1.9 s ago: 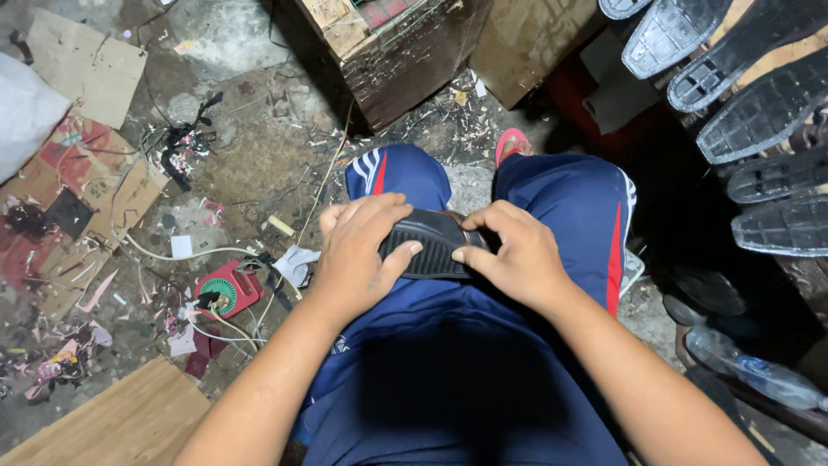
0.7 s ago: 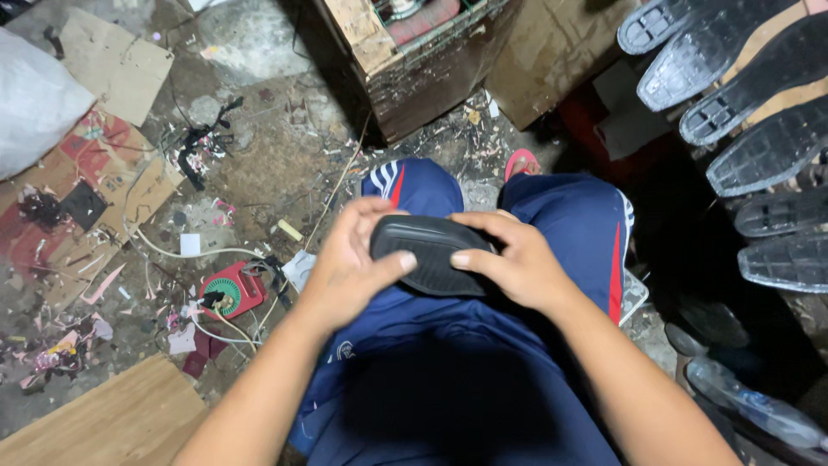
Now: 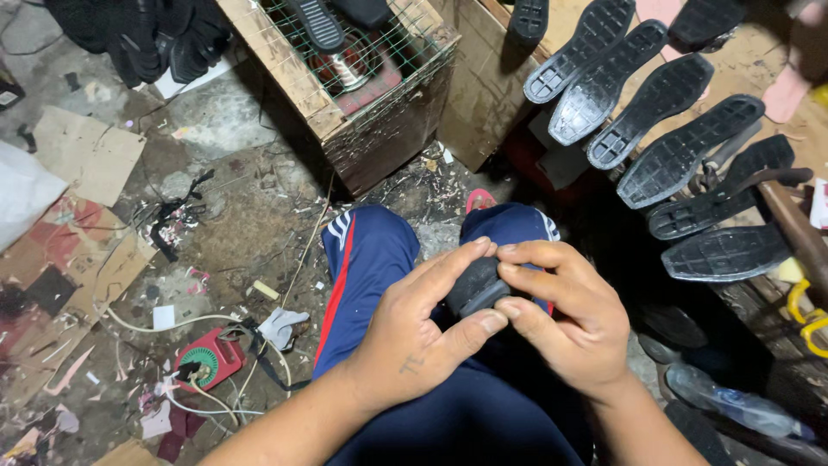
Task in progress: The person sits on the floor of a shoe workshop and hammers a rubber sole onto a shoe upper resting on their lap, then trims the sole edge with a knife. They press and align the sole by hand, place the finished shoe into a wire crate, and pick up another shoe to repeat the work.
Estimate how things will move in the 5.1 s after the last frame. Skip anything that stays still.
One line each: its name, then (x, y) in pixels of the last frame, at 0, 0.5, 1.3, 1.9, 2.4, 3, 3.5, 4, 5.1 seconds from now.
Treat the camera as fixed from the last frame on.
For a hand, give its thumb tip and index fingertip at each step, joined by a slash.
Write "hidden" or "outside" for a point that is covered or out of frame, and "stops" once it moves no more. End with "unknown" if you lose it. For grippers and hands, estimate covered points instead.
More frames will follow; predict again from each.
black sandal with ribbed rubber sole: (479, 290) (465, 307) (428, 304) (425, 309) (491, 251) (444, 270) (438, 275) stops
left hand: (498, 321)/(484, 241) (469, 333)/(469, 280) (411, 312)/(403, 281) (412, 318)/(402, 286) (474, 316)/(459, 222) (452, 304)/(466, 241) (478, 291)/(478, 255) (480, 294)/(480, 257) (461, 294)/(456, 242)
right hand: (506, 309)/(508, 272) (479, 325)/(496, 308) (430, 321)/(450, 275) (433, 327)/(434, 280) (538, 253)/(522, 212) (485, 284)/(492, 260) (489, 283)/(507, 261) (504, 288)/(531, 265) (508, 276)/(510, 248)

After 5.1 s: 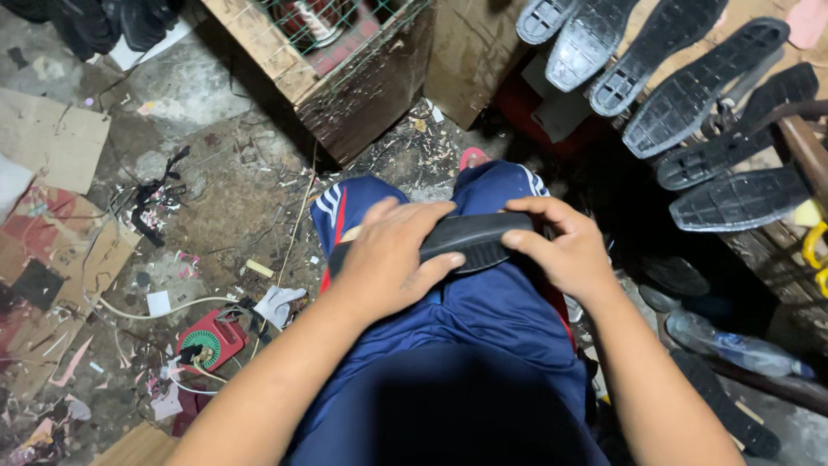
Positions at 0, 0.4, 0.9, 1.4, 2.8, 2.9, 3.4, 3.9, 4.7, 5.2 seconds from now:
black sandal with ribbed rubber sole: (433, 245) (433, 238) (441, 214) (437, 211) (439, 213) (443, 220) (442, 277) (434, 273) (433, 264) (434, 261)
cobbler's hammer with wooden handle: (805, 146) (805, 146) (805, 146) (811, 128) (548, 227) (581, 226) (527, 255) (487, 244) (480, 222) (497, 217)
left hand: (457, 262)/(449, 206) (391, 264)/(379, 229) (390, 220)/(374, 193) (391, 204)/(372, 178) (389, 211)/(379, 189) (378, 199)/(374, 181) (412, 191)/(397, 213) (416, 186)/(398, 218) (406, 191)/(389, 215) (398, 175)/(410, 192)
right hand: (507, 238)/(507, 209) (493, 232)/(491, 194) (612, 153)/(643, 122) (758, 154)/(776, 151) (538, 267)/(549, 245) (552, 271)/(558, 253) (503, 260)/(504, 263) (457, 270)/(483, 253) (457, 224)/(469, 232) (476, 212)/(487, 222)

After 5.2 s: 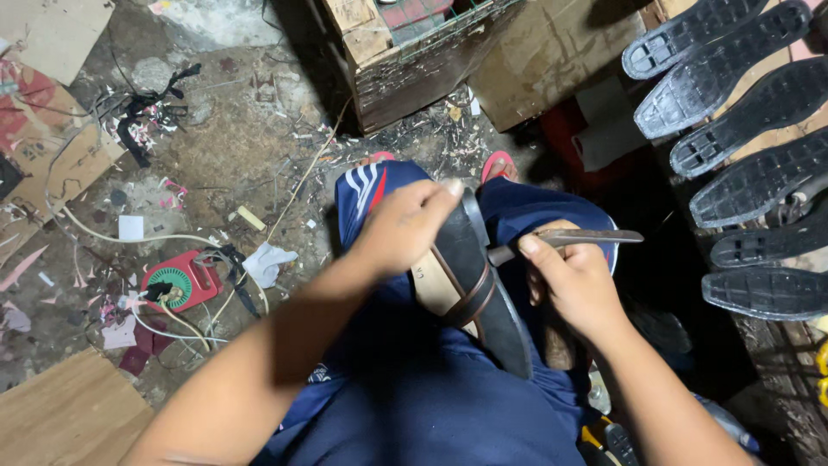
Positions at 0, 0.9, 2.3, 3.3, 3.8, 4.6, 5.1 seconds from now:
black sandal with ribbed rubber sole: (471, 281) (469, 275) (476, 304) (423, 234) (421, 212) stops
cobbler's hammer with wooden handle: (559, 260) (557, 204) (593, 324) (543, 314) (533, 292) (525, 280) (514, 303)
left hand: (462, 185)/(460, 199) (450, 182)/(448, 197) (474, 357)/(483, 284) (428, 276)/(396, 217) (429, 255)/(379, 199) (431, 258)/(384, 196) (425, 279)/(382, 208)
right hand: (522, 239)/(528, 251) (509, 208)/(527, 211) (543, 335)/(575, 333) (492, 320)/(514, 324) (486, 290)/(506, 298) (468, 273)/(489, 289) (458, 314)/(486, 284)

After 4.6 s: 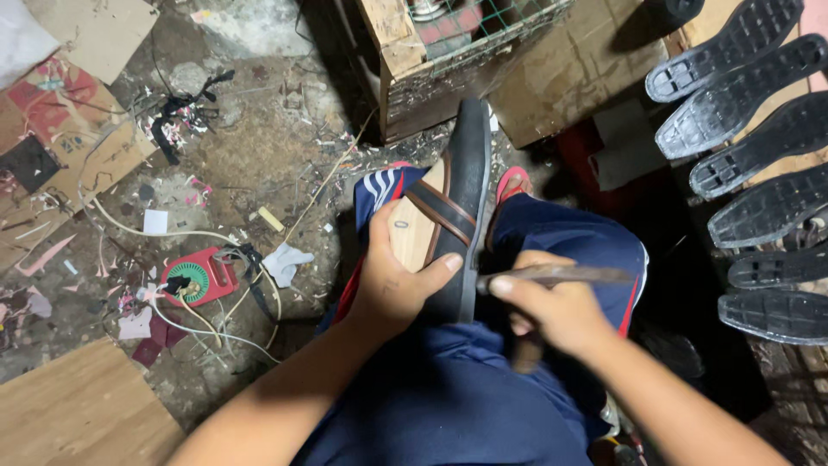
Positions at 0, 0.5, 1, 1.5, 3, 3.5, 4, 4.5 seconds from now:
black sandal with ribbed rubber sole: (449, 217) (451, 218) (457, 283) (457, 283) (447, 272) (446, 268) (445, 268) (456, 261)
cobbler's hammer with wooden handle: (546, 289) (535, 310) (580, 338) (533, 297) (554, 291) (545, 263) (526, 194) (554, 190)
left hand: (454, 262)/(411, 201) (452, 281)/(410, 211) (427, 181)/(461, 183) (424, 181)/(461, 191) (468, 149)/(474, 179) (456, 149)/(463, 186) (455, 153)/(470, 182) (499, 200)/(470, 180)
right hand: (490, 278)/(509, 296) (479, 318)/(508, 290) (524, 334)/(531, 328) (488, 295)/(500, 295) (498, 281)/(531, 296) (494, 253)/(517, 270) (493, 178)/(503, 193) (520, 182)/(536, 196)

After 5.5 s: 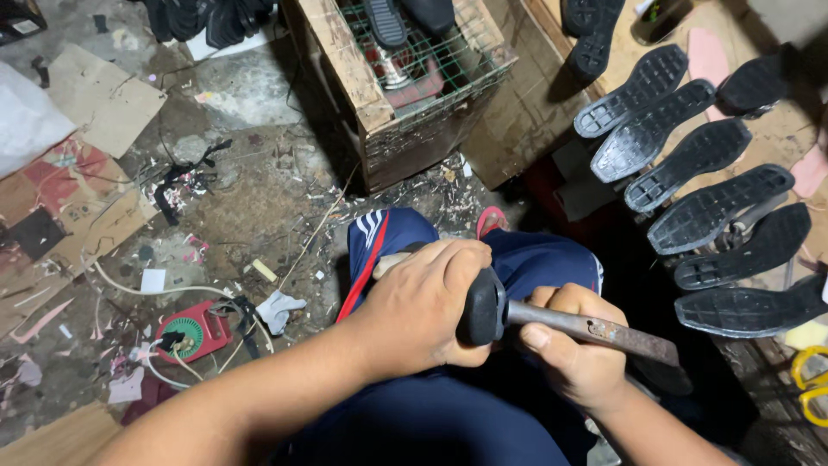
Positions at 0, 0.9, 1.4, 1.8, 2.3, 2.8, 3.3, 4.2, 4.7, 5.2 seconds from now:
black sandal with ribbed rubber sole: (455, 295) (490, 304) (486, 320) (476, 309) (458, 304) (453, 300) (455, 301) (458, 311) (473, 271) (478, 268)
cobbler's hammer with wooden handle: (589, 335) (610, 390) (634, 385) (597, 348) (576, 358) (552, 306) (512, 267) (521, 282) (545, 326) (623, 333)
left hand: (487, 336)/(486, 257) (505, 357)/(506, 279) (509, 377)/(513, 308) (503, 371)/(511, 304) (440, 266)/(420, 226) (432, 251)/(417, 213) (433, 250)/(419, 213) (430, 255)/(409, 231) (421, 259)/(410, 235) (424, 257)/(411, 235)
right hand: (531, 334)/(557, 342) (559, 382)/(589, 368) (591, 380)/(602, 381) (543, 357)/(565, 355) (525, 362)/(553, 365) (508, 328)/(525, 326) (475, 292)/(489, 287) (480, 298)/(491, 290) (531, 379)/(537, 347) (554, 368)/(574, 325)

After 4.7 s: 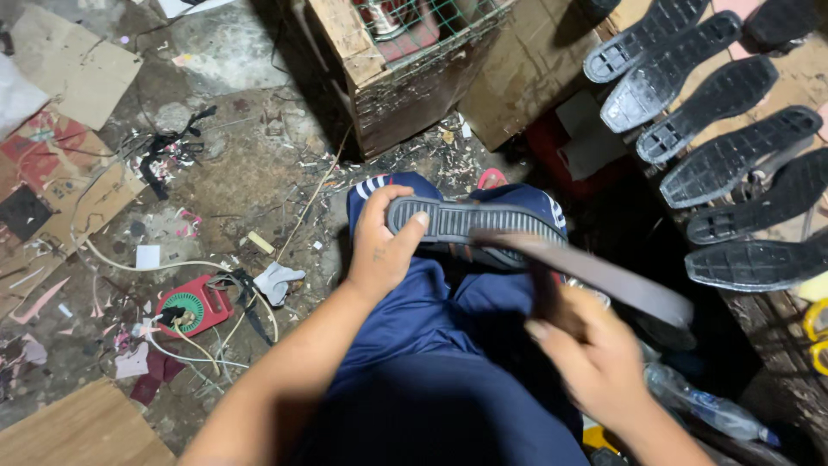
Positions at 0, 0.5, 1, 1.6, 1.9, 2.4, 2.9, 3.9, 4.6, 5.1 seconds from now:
black sandal with ribbed rubber sole: (476, 230) (481, 228) (484, 220) (488, 221) (486, 226) (485, 225) (484, 229) (491, 222) (487, 226) (436, 261)
cobbler's hammer with wooden handle: (554, 285) (642, 288) (527, 270) (549, 276) (562, 304) (664, 294) (587, 269) (508, 237) (539, 252) (627, 296)
left hand: (420, 220)/(408, 195) (423, 217)/(409, 195) (425, 204)/(412, 189) (473, 262)/(477, 190) (469, 216)/(478, 200) (464, 227)/(475, 204) (463, 231)/(472, 206) (442, 247)/(433, 197) (443, 252)/(433, 200) (414, 211)/(414, 182)
right hand: (539, 340)/(545, 308) (566, 328)/(587, 282) (522, 312)/(542, 301) (551, 330)/(564, 317) (566, 341)/(577, 330) (614, 335)/(618, 330) (592, 302)/(598, 307) (523, 305)/(536, 294) (513, 307)/(518, 304) (585, 321)/(607, 285)

